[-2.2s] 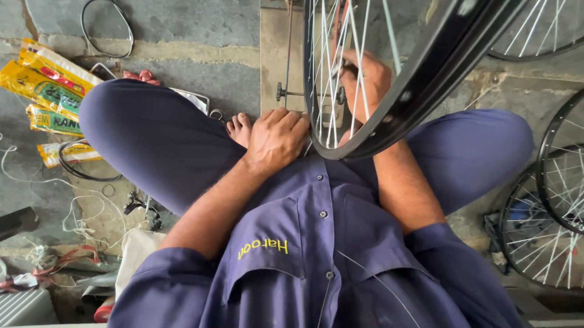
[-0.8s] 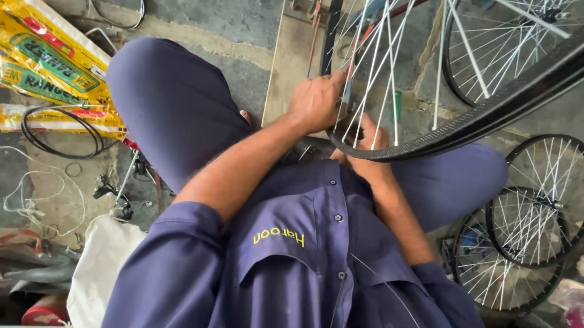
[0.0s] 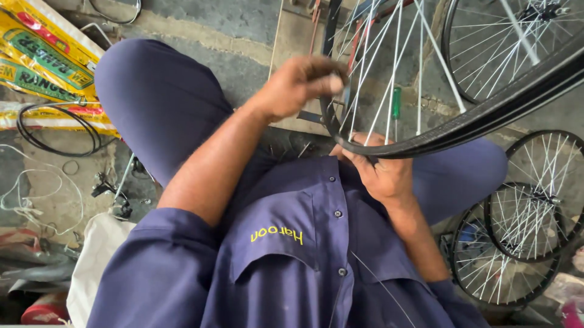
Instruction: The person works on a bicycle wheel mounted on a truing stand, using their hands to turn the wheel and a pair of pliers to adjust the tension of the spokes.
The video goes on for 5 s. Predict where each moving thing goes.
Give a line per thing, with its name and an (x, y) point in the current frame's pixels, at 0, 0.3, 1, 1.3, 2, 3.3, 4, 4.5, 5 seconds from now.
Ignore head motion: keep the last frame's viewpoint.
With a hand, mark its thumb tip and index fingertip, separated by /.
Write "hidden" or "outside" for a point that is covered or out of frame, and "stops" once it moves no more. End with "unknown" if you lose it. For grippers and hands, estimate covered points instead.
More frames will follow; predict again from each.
black bicycle wheel with white spokes: (438, 66) (436, 67) (437, 69) (432, 67) (443, 72) (426, 87) (425, 90) (413, 95) (421, 95)
small round metal spoke wrench: hidden hidden hidden hidden (338, 109) (359, 79) (351, 76) (353, 82) (353, 83)
left hand: (339, 86)/(348, 74) (338, 107)/(340, 86) (349, 108)/(341, 84) (339, 120)/(351, 101) (347, 120)/(338, 97) (328, 155)/(337, 138) (334, 158)/(339, 138) (307, 143)/(316, 123) (323, 154)/(333, 138)
right hand: (347, 145)/(348, 135) (349, 149)/(354, 138) (348, 151)/(354, 142) (356, 153)/(365, 143) (358, 159)/(366, 149) (339, 83)/(355, 60) (339, 86)/(354, 64) (337, 92)/(353, 67) (339, 91)/(353, 66)

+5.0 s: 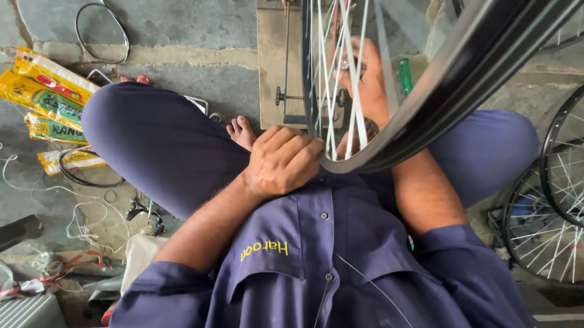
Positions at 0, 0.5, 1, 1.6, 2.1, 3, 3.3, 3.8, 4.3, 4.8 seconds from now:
black bicycle wheel with white spokes: (412, 73) (404, 68) (433, 41) (437, 24) (437, 25) (441, 31) (435, 34) (417, 61) (391, 65) (398, 66)
small round metal spoke wrench: (349, 66) (329, 77) (334, 87) (332, 94) (331, 90) (330, 93) (351, 72) (330, 83) (331, 74) (331, 72)
left hand: (315, 153)/(319, 138) (310, 141)/(313, 122) (324, 72)/(329, 55) (329, 52)/(322, 32) (339, 68)/(326, 24) (335, 56)/(319, 20) (333, 62)/(321, 25) (330, 72)/(316, 31) stops
right hand: (335, 77)/(345, 47) (325, 93)/(328, 64) (333, 100)/(338, 66) (339, 97)/(334, 81) (330, 103)/(334, 79) (329, 101)/(332, 81) (346, 81)/(350, 62) (324, 85)/(330, 74) (322, 82)/(330, 75) (323, 81)/(325, 68)

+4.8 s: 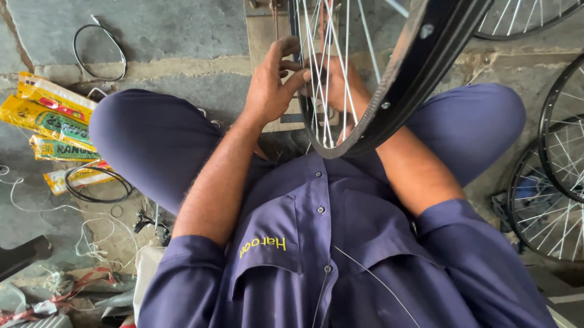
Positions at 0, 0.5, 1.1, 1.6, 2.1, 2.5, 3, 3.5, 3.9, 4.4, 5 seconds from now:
black bicycle wheel with white spokes: (374, 66) (407, 42) (415, 30) (405, 47) (390, 65) (390, 68) (400, 61) (396, 56) stops
small round metal spoke wrench: (311, 77) (323, 85) (317, 103) (331, 75) (314, 79) (308, 83) (322, 92) hidden hidden hidden hidden
left hand: (309, 75)/(293, 40) (312, 71)/(296, 36) (315, 64)/(299, 28) (316, 89)/(300, 44) (321, 93)/(306, 49) (321, 92)/(306, 49) (322, 95)/(307, 50) (321, 96)/(308, 51) (319, 93)/(310, 53) (321, 94)/(296, 36) (323, 94)/(298, 37)
right hand: (305, 86)/(306, 73) (327, 95)/(325, 70) (319, 110)/(314, 91) (333, 77)/(333, 60) (312, 87)/(314, 76) (310, 83)/(306, 70) (318, 100)/(316, 88) (311, 103)/(312, 84) (326, 100)/(326, 86) (311, 92)/(309, 80) (314, 97)/(315, 86)

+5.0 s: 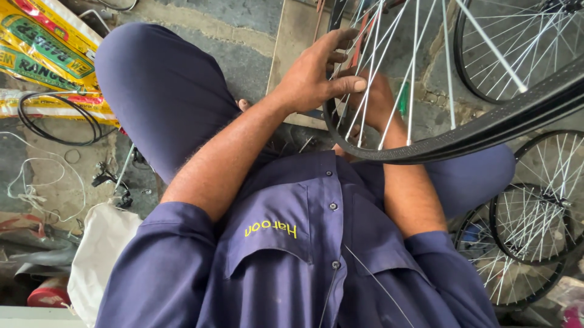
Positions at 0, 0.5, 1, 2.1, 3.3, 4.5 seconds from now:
black bicycle wheel with white spokes: (443, 71) (447, 66) (449, 68) (439, 77) (424, 82) (429, 85)
left hand: (364, 89)/(349, 27) (370, 91)/(358, 27) (387, 83)/(368, 22) (360, 90)/(346, 19) (323, 138)/(330, 123) (323, 139)/(332, 124)
right hand: (339, 92)/(341, 81) (347, 79)/(345, 56) (340, 90)/(347, 60) (338, 84)/(341, 71) (358, 69)/(368, 59) (360, 75)/(375, 65)

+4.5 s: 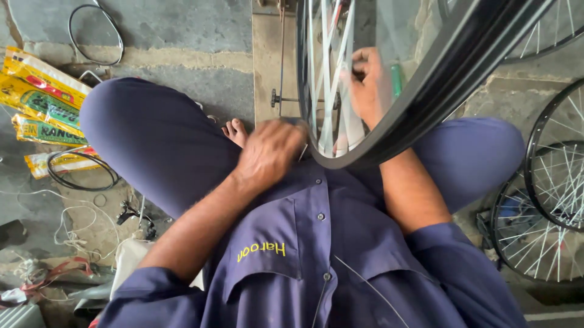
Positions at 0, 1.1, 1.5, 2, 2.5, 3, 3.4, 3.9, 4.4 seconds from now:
black bicycle wheel with white spokes: (401, 71) (402, 73) (403, 71) (400, 69) (414, 50) (404, 45) (409, 49) (407, 59) (393, 36)
small round metal spoke wrench: (349, 69) hidden hidden hidden (338, 76) (327, 86) (327, 82) (310, 85) (317, 95)
left hand: (304, 145)/(308, 129) (294, 136)/(287, 130) (298, 139)/(291, 127) (315, 157)/(319, 138) (317, 154)/(315, 130) (320, 154)/(318, 132) (320, 154)/(319, 132) (307, 152)/(311, 135) (315, 169)/(319, 150)
right hand: (343, 69)/(356, 55) (341, 85)/(332, 104) (338, 100)/(333, 105) (348, 70)/(339, 86) (340, 79)/(339, 64) (328, 87)/(330, 71) (318, 90)/(322, 78) (298, 89)/(321, 83) (299, 105)/(312, 95)

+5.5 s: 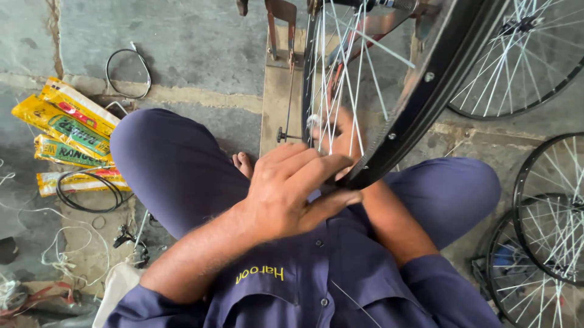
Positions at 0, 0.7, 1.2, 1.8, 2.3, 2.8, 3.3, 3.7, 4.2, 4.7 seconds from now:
black bicycle wheel with white spokes: (392, 82) (393, 97) (394, 95) (402, 79) (405, 80) (406, 81) (401, 80) (401, 79) (405, 95) (385, 101)
small round metal spoke wrench: (315, 123) (351, 108) (347, 106) (334, 124) (325, 123) (324, 124) (331, 118) (327, 124) (321, 125) (331, 95)
left hand: (348, 200)/(338, 167) (308, 176)/(311, 159) (308, 176)/(311, 158) (328, 175)/(314, 160) (328, 174)/(317, 158) (328, 175)/(316, 158) (322, 177)/(322, 156) (322, 176)/(323, 156) (317, 180)/(322, 158) (338, 183)/(331, 165)
right hand: (316, 129)/(322, 110) (349, 103)/(350, 97) (344, 105)/(347, 98) (332, 123)/(335, 113) (329, 131)/(319, 114) (317, 127)/(330, 121) (329, 118)/(327, 109) (318, 134)/(331, 110) (321, 132)/(321, 119) (327, 98)/(328, 83)

